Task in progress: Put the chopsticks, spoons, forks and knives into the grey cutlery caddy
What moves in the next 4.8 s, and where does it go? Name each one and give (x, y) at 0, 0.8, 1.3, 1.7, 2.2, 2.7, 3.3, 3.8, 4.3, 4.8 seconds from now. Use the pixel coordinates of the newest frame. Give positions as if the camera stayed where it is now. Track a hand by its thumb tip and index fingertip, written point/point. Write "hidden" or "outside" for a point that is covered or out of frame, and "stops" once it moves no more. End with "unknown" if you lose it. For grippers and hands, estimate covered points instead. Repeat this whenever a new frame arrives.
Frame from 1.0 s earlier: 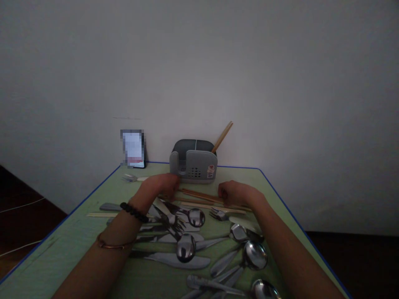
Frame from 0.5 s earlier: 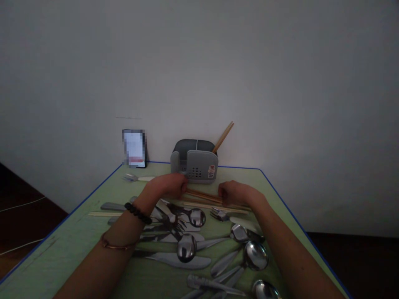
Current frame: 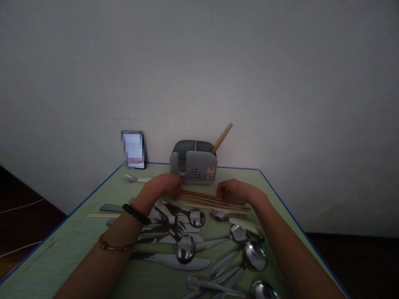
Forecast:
wooden chopstick: (209, 198) (207, 198) (200, 195) (201, 194) (202, 195) (203, 192) (210, 175) (236, 175) (248, 175) (250, 176)
left hand: (172, 198)/(174, 198) (162, 197)/(167, 189) (160, 194)/(166, 183) (157, 193)/(164, 186) (158, 193)/(165, 189) (163, 189)/(167, 188) (192, 167)/(191, 171) (198, 172)/(196, 175) (195, 171)/(200, 170) (195, 175)/(195, 177)
right hand: (229, 203)/(219, 196) (231, 203)/(223, 198) (216, 203)/(212, 197) (224, 202)/(222, 196) (226, 206)/(219, 198) (223, 202)/(220, 196) (204, 174)/(203, 178) (204, 174)/(203, 176) (208, 172)/(206, 174) (207, 176)/(206, 176)

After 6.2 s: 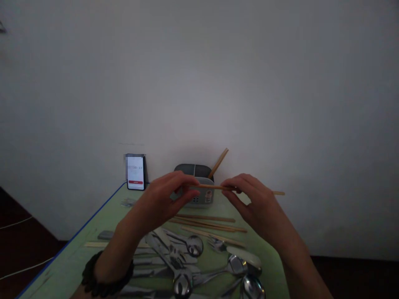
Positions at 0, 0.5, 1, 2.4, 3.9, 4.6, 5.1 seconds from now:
wooden chopstick: (233, 189) (222, 174) (227, 182) (234, 194) (225, 177) (229, 175) (249, 163)
left hand: (196, 189)/(197, 185) (177, 171)/(181, 168) (189, 177)/(187, 179) (196, 193)/(184, 206) (194, 195)/(191, 205) (188, 196)/(188, 201) (191, 189)/(193, 180)
right hand: (225, 191)/(221, 188) (239, 181)/(236, 179) (224, 184)/(220, 184) (213, 196)/(212, 198) (227, 172)/(224, 173) (244, 167)/(242, 168) (258, 160)/(257, 160)

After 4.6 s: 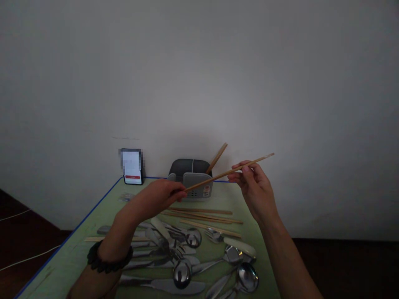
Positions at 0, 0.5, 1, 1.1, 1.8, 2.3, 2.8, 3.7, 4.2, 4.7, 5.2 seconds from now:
wooden chopstick: (228, 173) (249, 161) (200, 157) (198, 157) stops
wooden chopstick: (199, 210) (199, 210) (199, 210) (199, 210) (199, 210) (199, 210) (199, 210) (198, 216) (209, 200) (211, 198) (211, 197)
left hand: (186, 193)/(185, 198) (189, 186)/(191, 176) (189, 193)/(194, 177) (189, 193)/(194, 177) (188, 195)/(192, 185) (186, 195)/(190, 184) (188, 208)/(188, 203) (175, 216)/(176, 218) (194, 197)/(194, 198) (196, 198)/(201, 192) (193, 196)/(197, 191)
right hand: (244, 165)/(241, 165) (259, 157)/(257, 157) (199, 153)/(199, 153) (196, 154)/(196, 155) (196, 155)/(198, 158) (212, 184)/(209, 182) (215, 217)/(209, 208) (218, 221)/(215, 218) (221, 202)/(223, 208) (223, 202)/(222, 209) (225, 202)/(222, 211)

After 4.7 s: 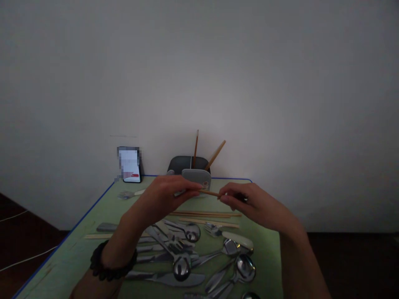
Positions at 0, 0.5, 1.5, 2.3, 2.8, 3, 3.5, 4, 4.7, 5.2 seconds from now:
wooden chopstick: (211, 193) (211, 191) (221, 194) (239, 199) (238, 198) (226, 195) (230, 195) (228, 176) (222, 173) (254, 158)
left hand: (196, 192)/(200, 187) (194, 189)/(197, 185) (191, 194)/(193, 194) (192, 197)/(195, 196) (190, 194)/(192, 193) (187, 191)/(188, 190) (196, 193)/(186, 201) (194, 193)/(193, 193) (186, 195)/(190, 194) (189, 182)/(190, 177)
right hand: (222, 196)/(221, 203) (224, 195)/(221, 204) (230, 195)/(230, 199) (219, 196)/(218, 203) (222, 199)/(224, 201) (227, 194)/(227, 200) (215, 193)/(213, 198) (238, 165)/(235, 167) (243, 160)/(241, 159) (275, 153)/(270, 154)

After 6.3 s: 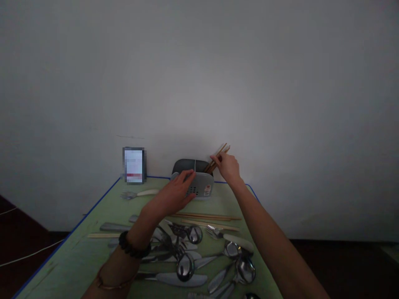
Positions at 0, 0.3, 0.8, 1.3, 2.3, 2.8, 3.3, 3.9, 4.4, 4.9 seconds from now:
wooden chopstick: (206, 217) (206, 217) (206, 217) (198, 214) (202, 203) (197, 211) (199, 212) (206, 202) (212, 202) (230, 202)
wooden chopstick: (200, 218) (200, 218) (200, 218) (195, 216) (199, 206) (196, 218) (198, 216) (204, 215) stops
left hand: (194, 193)/(197, 174) (194, 193)/(197, 173) (191, 207)/(194, 190) (168, 214)/(174, 209) (177, 204)/(174, 208) (174, 213)/(176, 209) (174, 218)/(177, 214) (189, 195)/(188, 195) (194, 199)/(191, 200) (189, 197)/(191, 198)
right hand: (213, 156)/(216, 160) (219, 173)/(219, 180) (211, 220)/(206, 214) (211, 221)/(208, 217) (222, 210)/(223, 213) (216, 214)/(212, 214) (216, 214)/(212, 215) (223, 208)/(218, 210) (214, 203)/(210, 209) (210, 202)/(208, 203)

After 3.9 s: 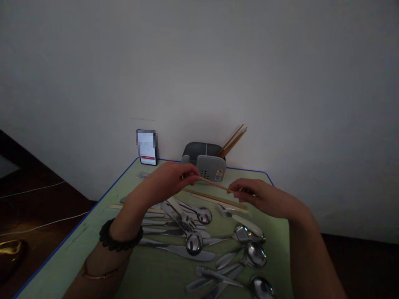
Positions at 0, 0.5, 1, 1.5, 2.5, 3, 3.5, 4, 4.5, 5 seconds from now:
wooden chopstick: (216, 185) (224, 185) (245, 186) (242, 189) (242, 187) (243, 187) (248, 187) (247, 189) stops
left hand: (198, 177)/(197, 177) (203, 181)/(200, 182) (198, 179)/(200, 180) (196, 176)/(193, 179) (194, 180)/(195, 183) (192, 182)/(190, 187) (198, 181)/(197, 182) (196, 183)/(194, 187) (193, 178)/(192, 183) (197, 179)/(198, 180)
right hand: (235, 192)/(229, 195) (225, 187)/(221, 192) (220, 186)/(218, 186) (217, 186)/(215, 186) (219, 183)/(215, 188) (218, 185)/(216, 187) (221, 184)/(218, 188) (219, 188)/(216, 189) (221, 182)/(217, 185) (218, 184)/(215, 187)

